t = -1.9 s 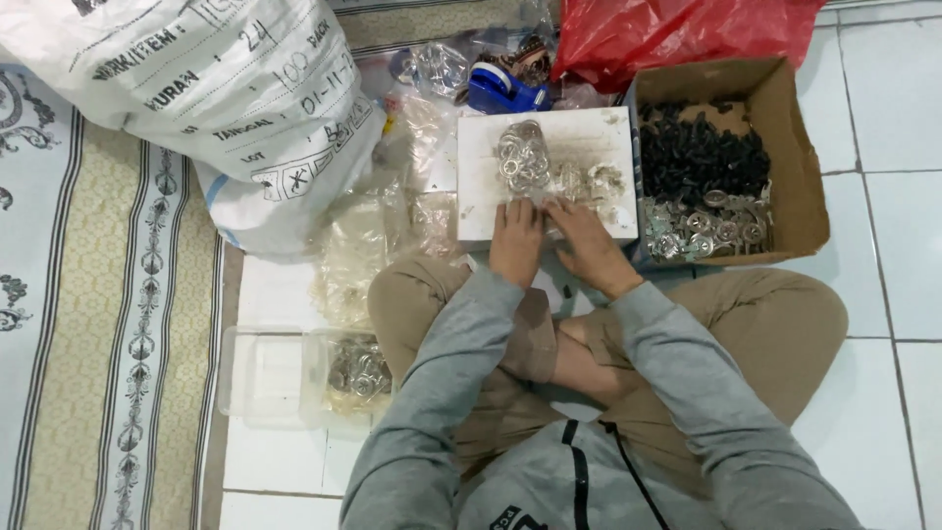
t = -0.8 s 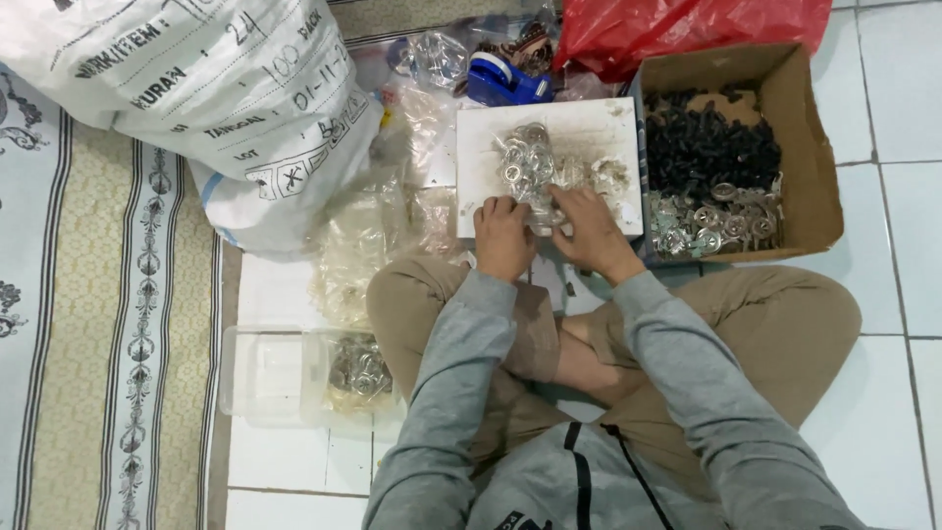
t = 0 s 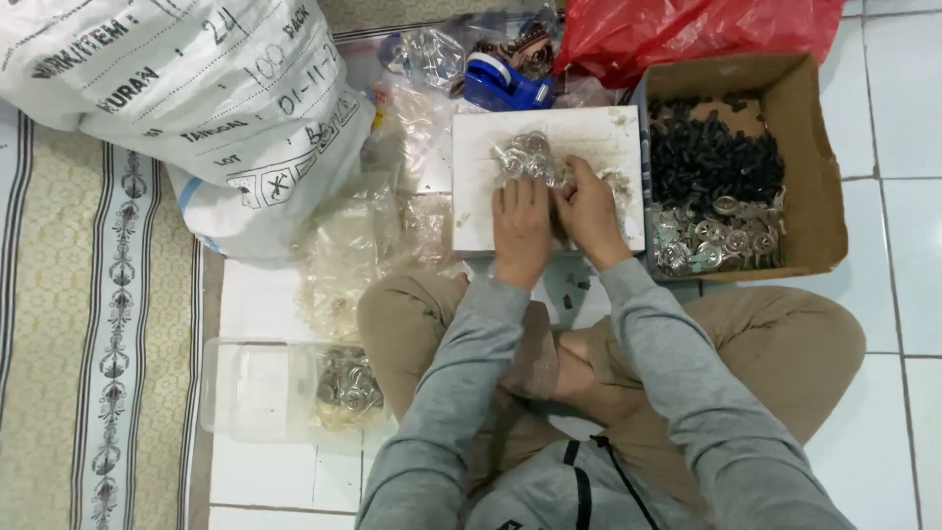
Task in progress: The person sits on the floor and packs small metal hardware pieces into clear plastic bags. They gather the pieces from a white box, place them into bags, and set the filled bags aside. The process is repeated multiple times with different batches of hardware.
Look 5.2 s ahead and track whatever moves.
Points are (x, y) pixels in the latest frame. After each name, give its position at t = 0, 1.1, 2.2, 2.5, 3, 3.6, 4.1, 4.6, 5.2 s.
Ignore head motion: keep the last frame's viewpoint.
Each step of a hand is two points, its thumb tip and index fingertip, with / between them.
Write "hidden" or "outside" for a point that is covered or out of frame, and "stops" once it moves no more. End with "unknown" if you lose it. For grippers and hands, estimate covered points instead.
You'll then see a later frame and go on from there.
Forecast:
clear bag filled with metal rings: (527, 162) (545, 180) (543, 178) (543, 175) (539, 169) (546, 163) (539, 163) (554, 182) (569, 187)
strip of clear tape: hidden (519, 78) (548, 87) (566, 125) (544, 171) (543, 166) hidden hidden hidden
left hand: (546, 195)/(541, 186) (567, 229)/(553, 193) (560, 220)/(551, 187) (566, 224)/(540, 194) (545, 226)/(541, 207) (545, 225)/(535, 198) (534, 207)/(532, 205) (542, 204)/(547, 199) (537, 197)/(534, 191)
right hand: (557, 190)/(566, 160) (525, 80)/(527, 81) (559, 91)/(548, 81) (566, 120)/(566, 115) (534, 189)/(543, 155) (536, 187)/(550, 141) (556, 171)/(614, 139) (570, 209)/(556, 168) (581, 190)/(604, 151)

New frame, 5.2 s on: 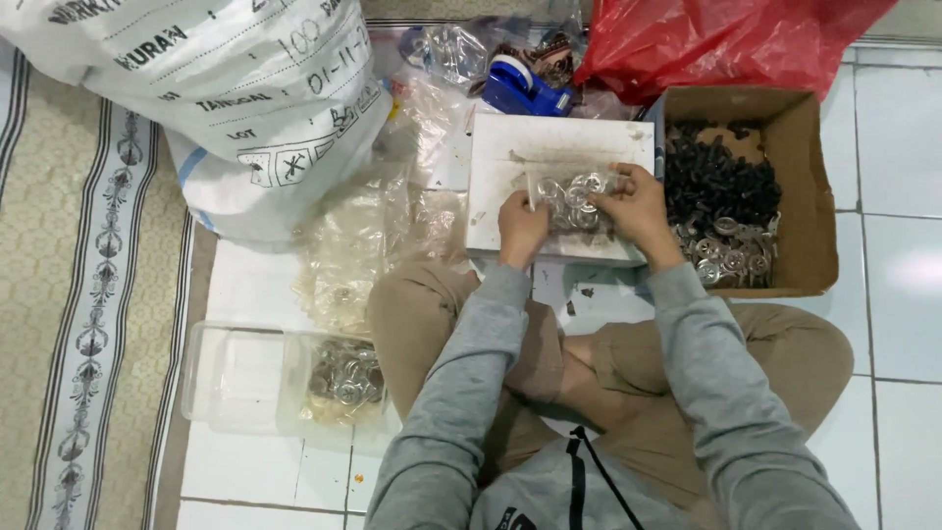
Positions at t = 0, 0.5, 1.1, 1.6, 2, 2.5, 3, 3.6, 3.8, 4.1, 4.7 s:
clear bag filled with metal rings: (571, 199) (571, 194) (328, 353) (333, 372) stops
left hand: (548, 205)/(543, 198) (536, 210)/(520, 197) (305, 407)/(297, 402) (326, 412)/(262, 408) (388, 415)/(367, 377) (537, 415)/(539, 398) (562, 372)/(566, 356) (707, 262)/(714, 257) (716, 249)/(711, 242) (716, 246)/(716, 235) (719, 258)/(719, 258)
right hand: (589, 201)/(613, 166) (593, 188)/(606, 163) (309, 339)/(284, 313) (332, 352)/(316, 327) (562, 304)/(574, 299) (611, 351)/(636, 353) (606, 349)/(607, 322) (752, 268)/(758, 266) (755, 265)/(751, 269) (740, 267)/(734, 274) (737, 270)/(736, 265)

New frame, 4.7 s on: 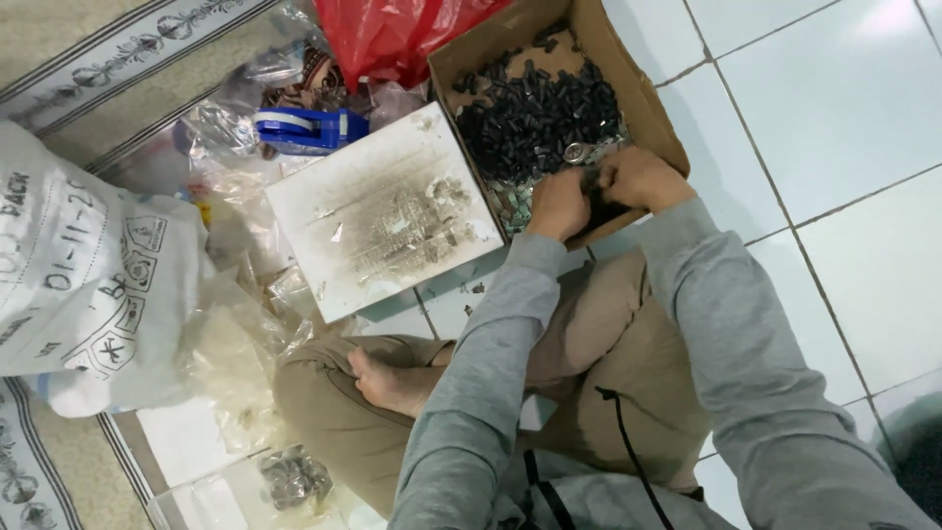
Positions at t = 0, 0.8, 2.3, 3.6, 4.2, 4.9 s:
small stack of metal rings: (592, 183) (394, 212) (402, 212) stops
few round metal rings: hidden hidden (588, 147) (374, 212) stops
left hand: (579, 195)/(582, 193) (392, 219)/(389, 197) (559, 161)/(561, 160) (374, 215)/(365, 203) (578, 205)/(579, 210) (580, 187)/(581, 180)
right hand: (604, 196)/(605, 187) (419, 205)/(409, 193) (588, 136)/(591, 139) (601, 194)/(600, 182) (605, 189)/(602, 186) (591, 182)/(599, 169)

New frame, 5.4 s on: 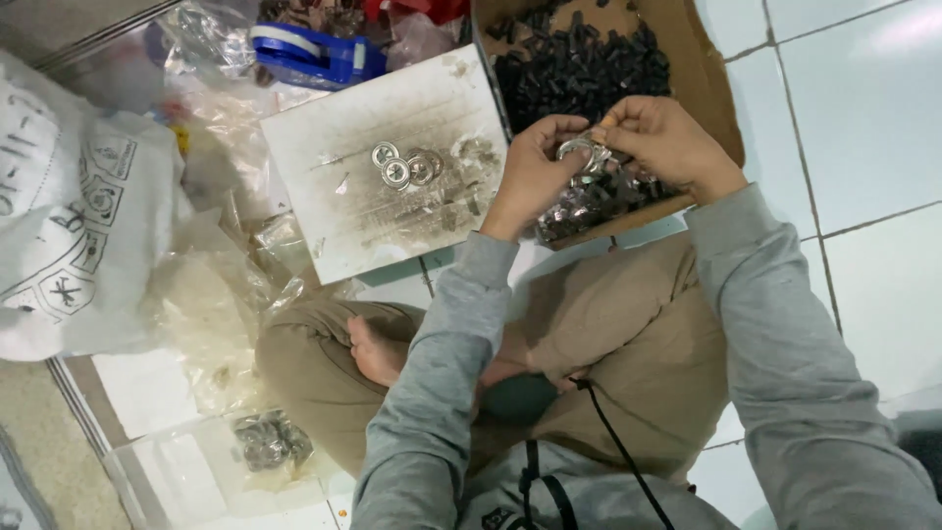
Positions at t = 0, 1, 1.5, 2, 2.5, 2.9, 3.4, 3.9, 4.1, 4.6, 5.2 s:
bunch of silver metal rings: (584, 150) (436, 164) (410, 198) stops
handful of metal rings: hidden hidden hidden hidden hidden hidden hidden (676, 153) (640, 185) hidden hidden
left hand: (589, 151)/(587, 125) (442, 199)/(404, 154) (634, 169)/(633, 172) (641, 140)/(640, 149) (652, 127)/(660, 126) (639, 153)/(636, 164) (617, 172)/(611, 176) (590, 176)/(579, 178) (587, 190)/(588, 190) (580, 179)/(572, 168) (580, 160)/(580, 157)
right hand: (590, 130)/(605, 139) (467, 181)/(437, 140) (679, 159)/(678, 166) (702, 168)/(701, 171) (655, 139)/(659, 132) (686, 172)/(680, 149) (683, 170)/(686, 177) (683, 150)/(678, 134) (650, 181)/(631, 178) (624, 212)/(609, 195) (604, 219)/(619, 209)

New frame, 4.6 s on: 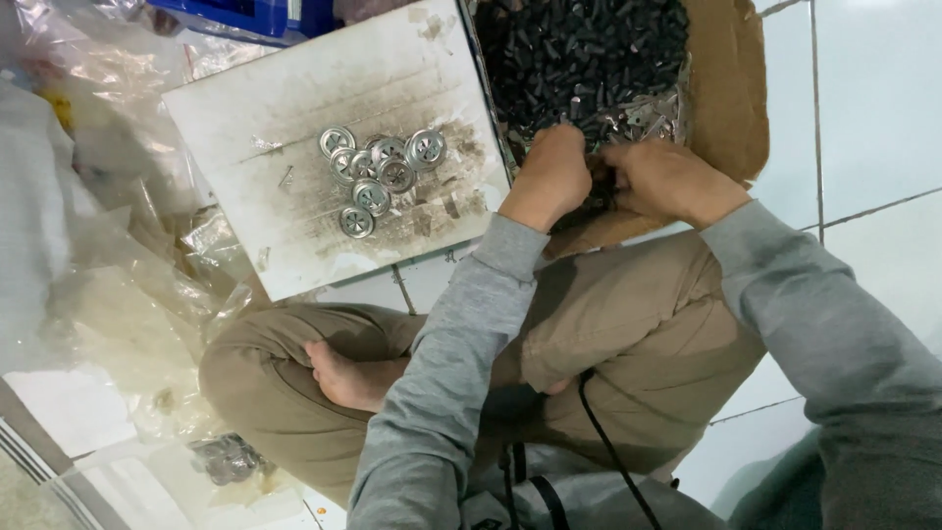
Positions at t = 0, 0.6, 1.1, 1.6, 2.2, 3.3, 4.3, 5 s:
handful of metal rings: hidden hidden hidden hidden (487, 142) (404, 160) (395, 157) (388, 149)
left hand: (578, 167)/(567, 148) (578, 141)/(577, 135) (549, 138)/(560, 137) (574, 159)/(580, 167) (375, 185)/(377, 168) (365, 138)/(317, 86) (316, 173)/(241, 151) (344, 184)/(272, 158)
right hand: (623, 199)/(606, 178) (598, 205)/(615, 193) (595, 207)/(603, 184) (606, 194)/(613, 178) (463, 158)/(474, 151) (398, 225)/(390, 151) (383, 253)/(413, 152) (383, 284)/(393, 196)

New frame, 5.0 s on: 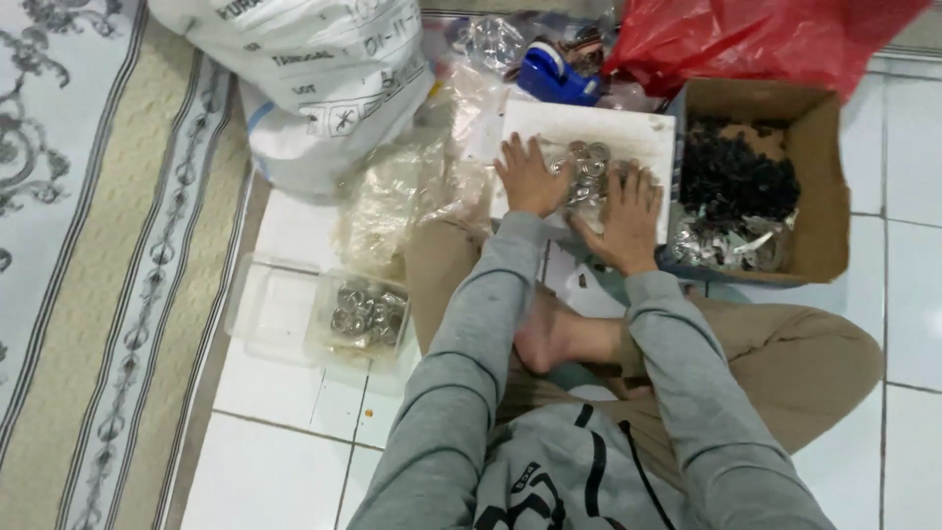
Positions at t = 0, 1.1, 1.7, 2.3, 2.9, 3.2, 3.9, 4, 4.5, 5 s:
empty clear plastic bag: hidden (427, 168) (527, 223) (553, 197) (558, 176) (564, 180) (557, 181) (553, 183) (564, 176) (554, 182)
left hand: (573, 163)/(533, 141) (414, 194)/(424, 191) (548, 221)/(517, 185) (536, 196)/(536, 176) (543, 214)/(542, 208) (552, 208)/(551, 206) (546, 206)/(551, 206) (537, 208)/(542, 207) (562, 219)/(538, 174) (546, 221)/(548, 207)
right hand: (570, 218)/(609, 169) (570, 220)/(603, 181) (543, 238)/(536, 238) (554, 205)/(558, 170) (574, 210)/(569, 200) (587, 202)/(588, 186) (581, 205)/(593, 180) (569, 215)/(582, 179) (566, 223)/(579, 168) (564, 215)/(570, 178)

